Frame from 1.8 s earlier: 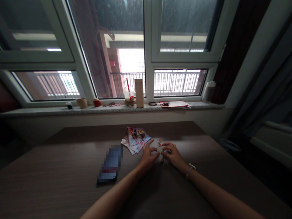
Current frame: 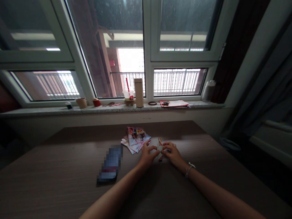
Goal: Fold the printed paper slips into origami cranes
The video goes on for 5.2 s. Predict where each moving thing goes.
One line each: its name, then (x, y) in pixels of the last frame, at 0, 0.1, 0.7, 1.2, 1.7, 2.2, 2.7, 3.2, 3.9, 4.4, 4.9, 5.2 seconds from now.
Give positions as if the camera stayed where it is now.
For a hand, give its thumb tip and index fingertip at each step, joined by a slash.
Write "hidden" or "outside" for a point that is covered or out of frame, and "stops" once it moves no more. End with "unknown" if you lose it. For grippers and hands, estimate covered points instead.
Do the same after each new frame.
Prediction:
right hand: (161, 151)/(161, 151) (161, 151)/(162, 152) (163, 146)/(162, 148) (162, 148)/(160, 148) (163, 147)/(163, 149) (161, 147)/(164, 151) (161, 148)/(161, 150) (161, 149)/(161, 150) (162, 150)/(161, 149) (162, 149)/(162, 150) (162, 150)/(167, 149) (161, 151)/(164, 146)

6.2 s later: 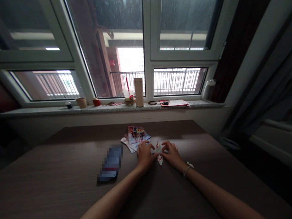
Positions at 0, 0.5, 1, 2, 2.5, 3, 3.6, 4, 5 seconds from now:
right hand: (161, 153)/(162, 146) (160, 152)/(160, 151) (160, 158)/(160, 152) (161, 159)/(160, 153) (161, 159)/(160, 153) (161, 159)/(160, 154) (161, 159)/(160, 153) (161, 159)/(161, 154) (161, 159)/(160, 151)

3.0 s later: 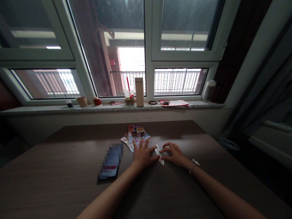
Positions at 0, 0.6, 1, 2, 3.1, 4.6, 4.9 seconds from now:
left hand: (159, 157)/(157, 147) (159, 156)/(155, 144) (158, 157)/(159, 150) (155, 154)/(154, 144) (155, 149)/(154, 148) stops
right hand: (161, 159)/(160, 153) (161, 159)/(160, 153) (161, 158)/(161, 154) (160, 158)/(160, 151) (163, 150)/(162, 148) (164, 152)/(162, 152) (163, 152)/(161, 152)

